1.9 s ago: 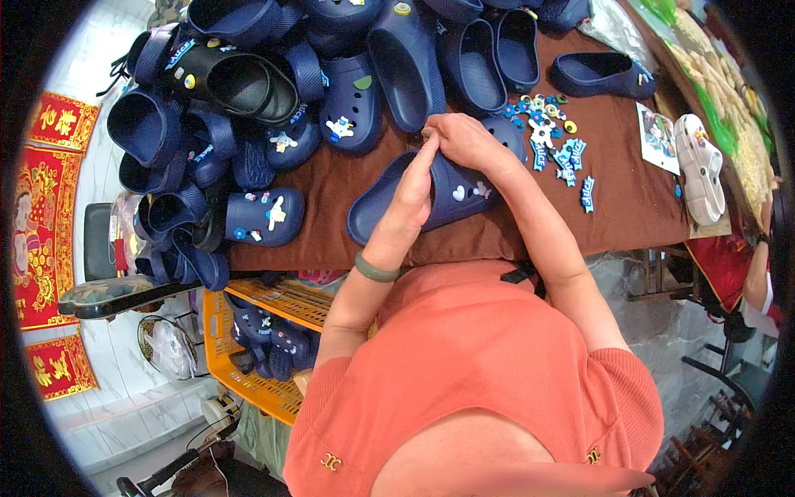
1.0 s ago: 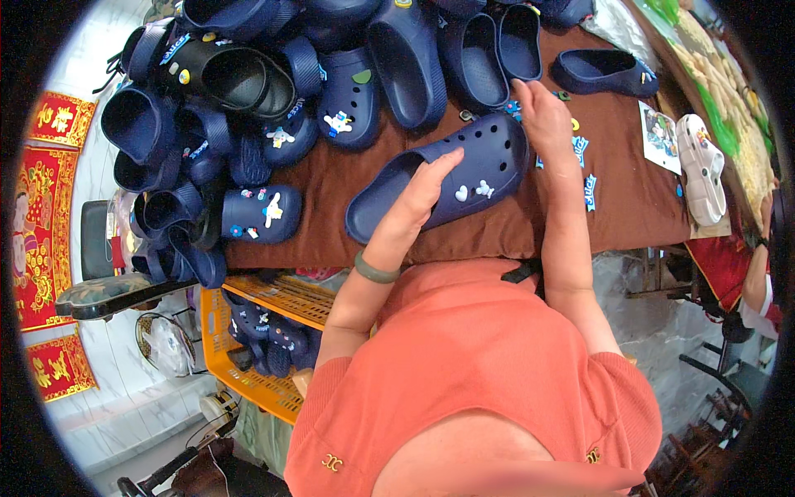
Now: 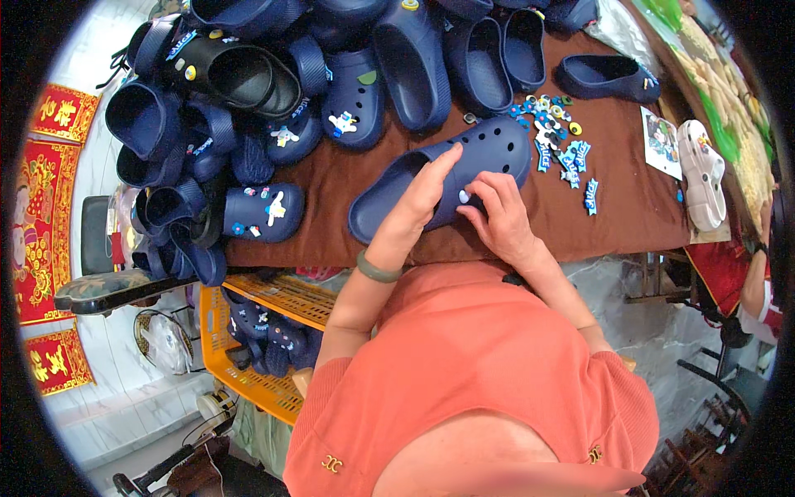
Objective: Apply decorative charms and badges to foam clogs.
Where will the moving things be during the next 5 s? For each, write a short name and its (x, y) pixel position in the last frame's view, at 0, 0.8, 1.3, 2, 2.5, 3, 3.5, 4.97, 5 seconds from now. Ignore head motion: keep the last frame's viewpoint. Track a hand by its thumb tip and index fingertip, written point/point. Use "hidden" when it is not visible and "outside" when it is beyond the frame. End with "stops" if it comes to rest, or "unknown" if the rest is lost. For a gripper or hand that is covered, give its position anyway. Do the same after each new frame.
left hand: (451, 145)/(476, 148) (439, 139)/(462, 137) (439, 136)/(470, 144) (440, 132)/(474, 141) (441, 135)/(474, 139) (441, 134)/(478, 141) (445, 135)/(477, 142) stops
right hand: (462, 209)/(472, 186) (454, 199)/(445, 150) (451, 194)/(459, 163) (459, 179)/(468, 180) (462, 200)/(466, 174) (458, 203)/(464, 188) (458, 202)/(467, 198) (462, 197)/(473, 185) (462, 197)/(474, 184)

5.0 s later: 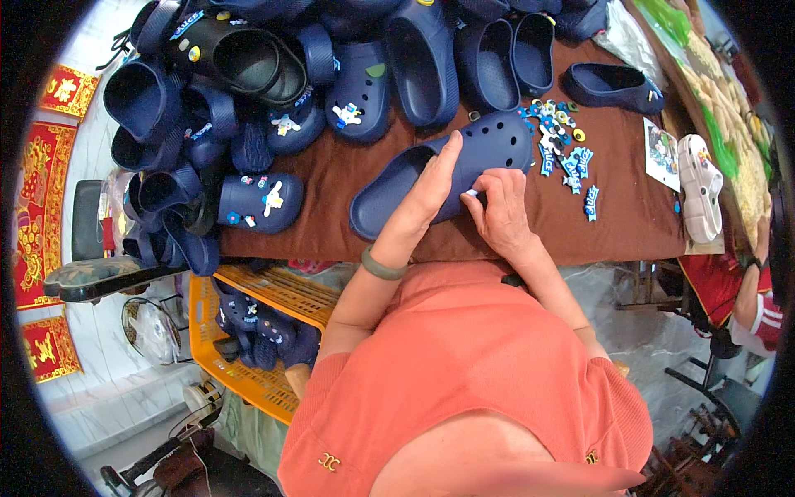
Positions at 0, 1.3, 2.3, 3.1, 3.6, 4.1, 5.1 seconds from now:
left hand: (455, 133)/(489, 142) (469, 149)/(486, 151) (468, 147)/(479, 154) (476, 155)/(486, 156) (473, 150)/(486, 154) (469, 146)/(486, 150) (468, 151)/(477, 162)
right hand: (465, 196)/(478, 184) (469, 194)/(483, 191) (472, 187)/(472, 161) (463, 198)/(479, 183) (470, 194)/(474, 175) stops

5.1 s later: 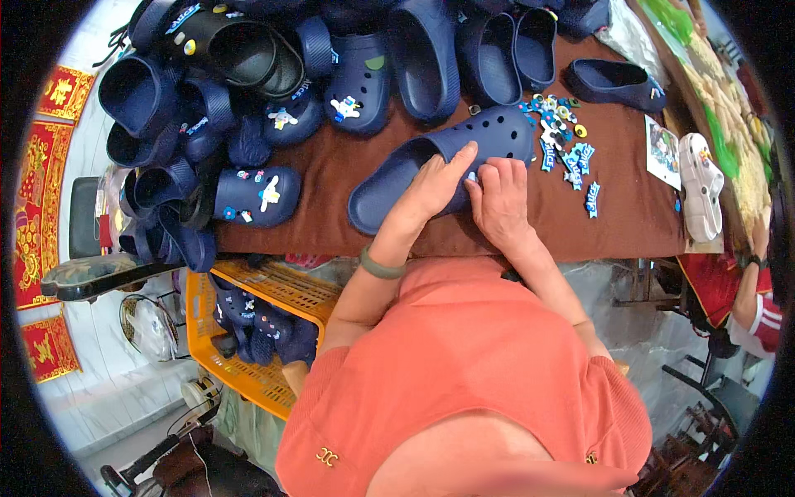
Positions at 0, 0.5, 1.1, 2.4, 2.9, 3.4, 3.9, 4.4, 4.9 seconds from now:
small pale heart charm: (472, 176) (472, 174) (472, 179) (451, 215) hidden hidden hidden hidden hidden
left hand: (469, 145)/(478, 157) (464, 152)/(471, 152) (469, 148)/(479, 148) (466, 135)/(483, 145) stops
right hand: (468, 181)/(479, 170) (470, 176)/(478, 167) (468, 185)/(479, 167) (456, 215)/(464, 213) (544, 168)/(541, 159) (477, 196)/(494, 168) (491, 179)/(498, 171) (482, 178)/(494, 169) (475, 178)/(485, 172)

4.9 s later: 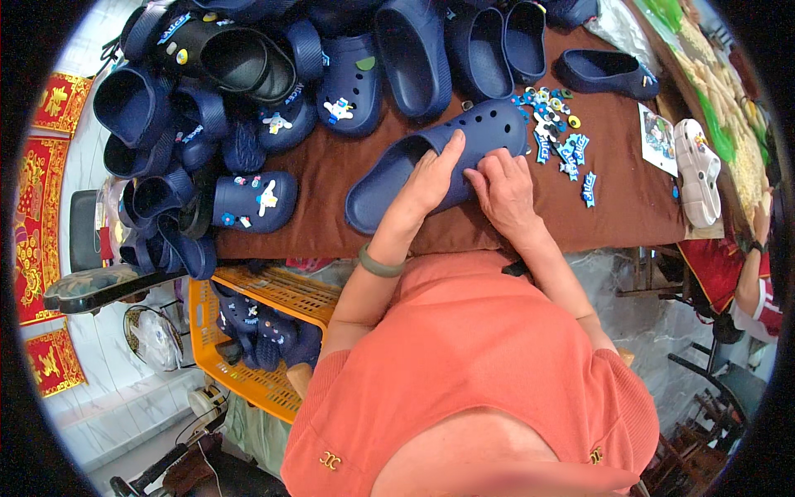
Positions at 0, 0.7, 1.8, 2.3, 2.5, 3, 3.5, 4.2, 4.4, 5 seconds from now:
navy blue foam clog: (437, 165) (438, 165) (438, 165) (438, 165) (440, 164) (432, 164) (414, 154) (426, 171) stops
small pale cartoon figure charm: hidden hidden (484, 174) (517, 191) (541, 177) stops
left hand: (453, 128)/(480, 145) (456, 132)/(477, 147) (456, 129)/(478, 145) (456, 130)/(479, 145) (455, 131)/(474, 145) (442, 131)/(461, 144) (382, 133)/(414, 131) (419, 143)/(441, 148) (435, 148)/(453, 158) (440, 147)/(455, 160)
right hand: (470, 173)/(479, 166) (480, 159)/(490, 167) (482, 176)/(493, 183) (497, 175)/(506, 178) (523, 161)/(527, 161) (524, 165)/(529, 165) (454, 232)/(445, 216) (552, 144)/(558, 141) (566, 159)/(570, 158) (554, 182)/(557, 169)

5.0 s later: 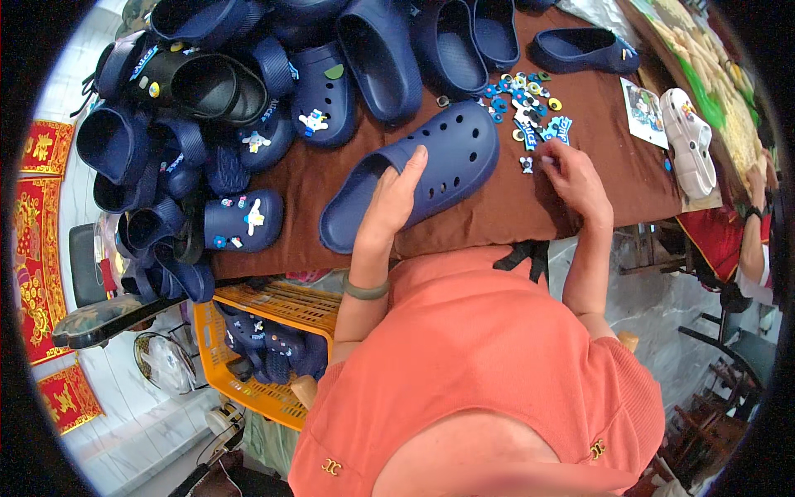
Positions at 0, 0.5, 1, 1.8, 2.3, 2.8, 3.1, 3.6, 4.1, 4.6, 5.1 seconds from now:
blue and white Alice lettering charm: (529, 135) (529, 135) (542, 131) (492, 144) (490, 143) (490, 144) (490, 142) stops
right hand: (541, 169)/(542, 155) (522, 142)/(537, 133) (533, 132)/(540, 124) (490, 146)/(491, 135) (493, 146)/(494, 133) (492, 147)/(494, 134) (493, 144)/(496, 132) stops

